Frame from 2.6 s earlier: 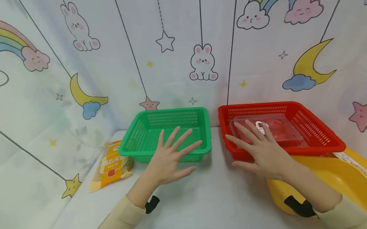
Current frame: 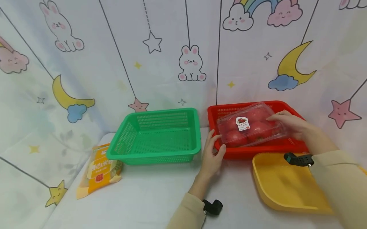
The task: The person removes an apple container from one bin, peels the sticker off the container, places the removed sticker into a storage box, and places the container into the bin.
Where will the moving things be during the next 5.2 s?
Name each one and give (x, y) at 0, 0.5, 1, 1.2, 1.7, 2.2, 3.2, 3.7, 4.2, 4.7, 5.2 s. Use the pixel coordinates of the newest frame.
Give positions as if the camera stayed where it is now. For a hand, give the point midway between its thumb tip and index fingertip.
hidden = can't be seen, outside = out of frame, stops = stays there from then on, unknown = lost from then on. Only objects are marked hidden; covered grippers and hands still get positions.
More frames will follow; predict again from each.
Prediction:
clear plastic container of red fruit: (251, 126) (256, 122) (247, 119) (243, 117) (202, 144) (189, 172) (194, 192) stops
white fruit label sticker: (243, 123) (249, 116) (242, 110) (238, 108) (201, 137) (189, 164) (195, 185) stops
left hand: (226, 141) (225, 140) (216, 135) (197, 130) (163, 139) (148, 161) (161, 181) (162, 177) (169, 167) (172, 170) (172, 170)
right hand: (270, 117) (279, 111) unknown

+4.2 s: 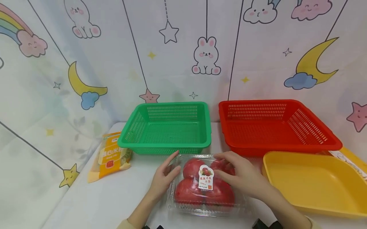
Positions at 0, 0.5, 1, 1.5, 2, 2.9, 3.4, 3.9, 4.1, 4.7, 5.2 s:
white fruit label sticker: (206, 177) (207, 178) (206, 180) (206, 180) (227, 160) (297, 175) (295, 182) stops
left hand: (180, 160) (182, 162) (182, 163) (182, 163) (182, 163) (182, 163) (182, 163) (182, 162) (181, 161) (176, 162) (169, 156)
right hand: (215, 166) (205, 174) (205, 174) (206, 171) (232, 153) (300, 165) (299, 165) (241, 165) (237, 166) (236, 171) (241, 170)

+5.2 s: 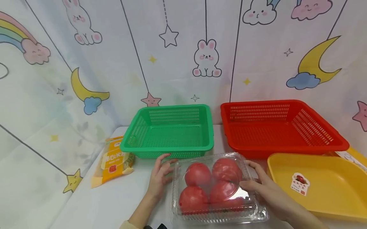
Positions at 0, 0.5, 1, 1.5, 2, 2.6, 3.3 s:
clear plastic container of red fruit: (214, 188) (213, 162) (184, 130) (171, 122) (168, 127) (166, 131) (161, 133)
left hand: (171, 159) (145, 153) (128, 148) stops
right hand: (245, 172) (246, 147) (216, 119) (196, 111) (189, 116) (187, 125) (189, 121)

